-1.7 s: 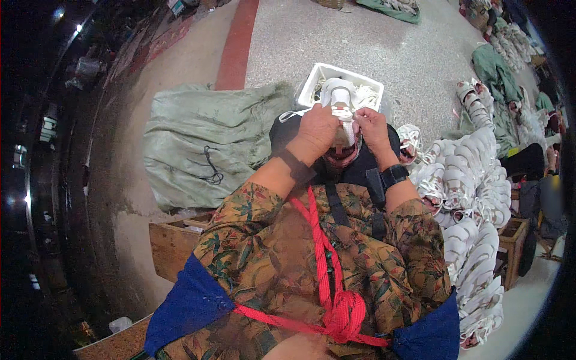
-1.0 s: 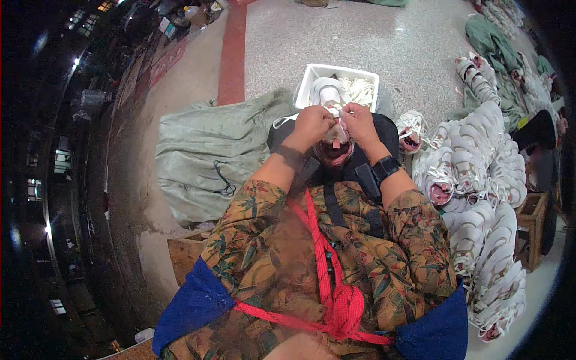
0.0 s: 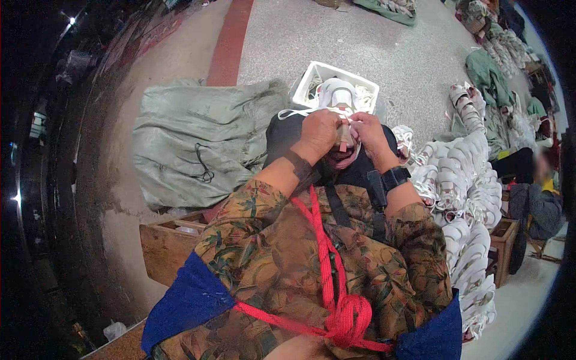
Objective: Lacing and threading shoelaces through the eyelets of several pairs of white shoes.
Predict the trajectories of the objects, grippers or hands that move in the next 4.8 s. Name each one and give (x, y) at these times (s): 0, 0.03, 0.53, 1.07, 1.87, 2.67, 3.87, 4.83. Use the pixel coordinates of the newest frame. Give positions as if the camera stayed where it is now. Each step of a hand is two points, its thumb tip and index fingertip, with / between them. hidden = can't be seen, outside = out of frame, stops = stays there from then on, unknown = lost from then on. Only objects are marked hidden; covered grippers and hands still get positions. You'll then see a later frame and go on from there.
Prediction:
right hand: (350, 124)/(348, 123) (350, 124)/(348, 123) (351, 126)/(348, 124) (354, 121)/(357, 124) (369, 124)/(367, 121) (369, 115)/(365, 114) (350, 128)/(351, 126) (349, 129)/(347, 125)

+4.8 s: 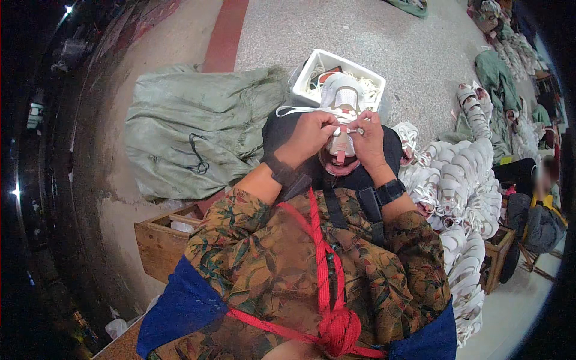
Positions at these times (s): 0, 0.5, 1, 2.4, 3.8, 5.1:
left hand: (335, 128)/(336, 124) (328, 119)/(329, 121) (190, 128)/(185, 134) (331, 114)/(328, 123) (332, 123)/(326, 129) (297, 124)/(297, 115)
right hand: (352, 132)/(350, 128) (349, 130)/(350, 126) (448, 173)/(447, 171) (362, 115)/(360, 113) (368, 131)/(369, 126) (403, 136)/(406, 132)

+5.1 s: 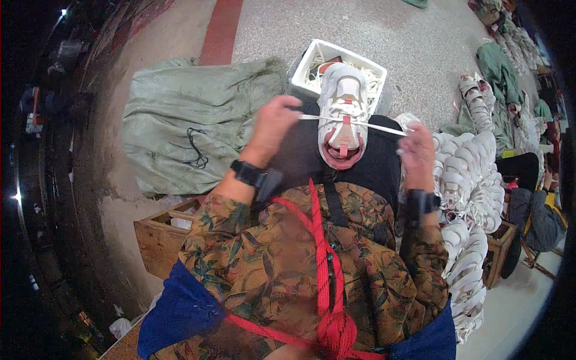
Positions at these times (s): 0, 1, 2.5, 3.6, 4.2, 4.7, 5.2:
white shoelace: (346, 118) (348, 106) (350, 102) (352, 101) (348, 99) stops
left hand: (298, 116)/(298, 107) (324, 111)/(324, 101) (334, 111)/(338, 110) (339, 122)/(338, 120) (338, 104)/(334, 102) (339, 108)/(337, 103) (335, 104)/(333, 107)
right hand: (408, 129)/(411, 125) (372, 121)/(369, 108) (359, 116)/(365, 110) (363, 131)/(356, 122) (355, 108)/(354, 109) (353, 114)/(355, 109) (358, 113)/(356, 105)

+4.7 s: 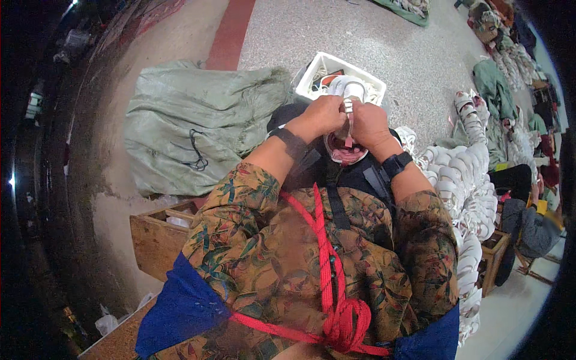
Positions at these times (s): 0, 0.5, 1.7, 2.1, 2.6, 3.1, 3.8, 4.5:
left hand: (341, 115)/(339, 111) (338, 111)/(335, 114) (342, 117)/(336, 118) (341, 117)/(336, 114) (341, 116)/(338, 111) (343, 113)/(340, 111) (319, 117)/(315, 117) (211, 151)/(209, 155)
right hand: (354, 121)/(356, 117) (359, 120)/(357, 112) (359, 115)/(361, 109) (358, 119)/(356, 109) (356, 116)/(356, 108) (354, 116)/(357, 107) (363, 130)/(370, 126) (433, 180)/(432, 183)

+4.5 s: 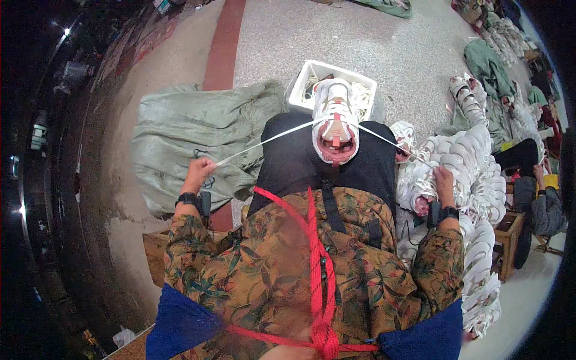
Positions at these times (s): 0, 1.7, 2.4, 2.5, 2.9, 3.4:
white sneaker with pink lining: (335, 121) (352, 116) (342, 120) (342, 119) (338, 120) (337, 116)
white shoelace: (336, 116) (346, 111) (338, 112) (338, 112) (335, 110) (332, 105)
left hand: (214, 166)/(212, 170) (329, 111)/(324, 114) (322, 114)/(323, 111) (323, 115)/(324, 111) (327, 117)/(323, 116) (328, 128)/(325, 127)
right hand: (435, 170)/(435, 174) (359, 117)/(366, 119) (356, 122)/(355, 118) (356, 122)/(357, 119) (342, 126)/(339, 123) (340, 125)/(335, 120)

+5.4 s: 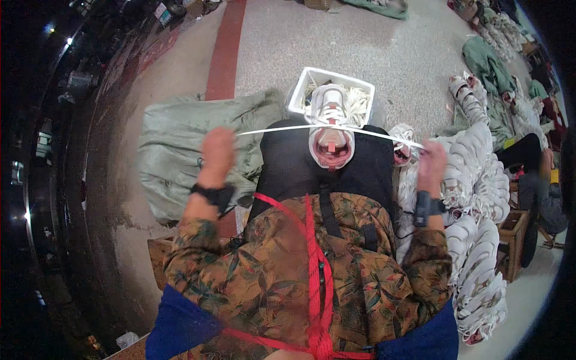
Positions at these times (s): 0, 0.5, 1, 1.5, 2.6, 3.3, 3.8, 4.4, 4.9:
left hand: (230, 141)/(232, 138) (285, 133)/(285, 125) (318, 116)/(315, 118) (314, 120)/(308, 121) (226, 161)/(225, 165) (313, 122)/(312, 124) (313, 127)/(312, 130) (317, 125)/(316, 129) (320, 126)/(316, 128)
right hand: (420, 149)/(422, 145) (371, 133)/(372, 125) (350, 122)/(350, 124) (355, 138)/(359, 134) (435, 156)/(436, 157) (358, 131)/(360, 132) (353, 128)/(359, 130) (348, 138)/(354, 138) (329, 144)/(329, 137)

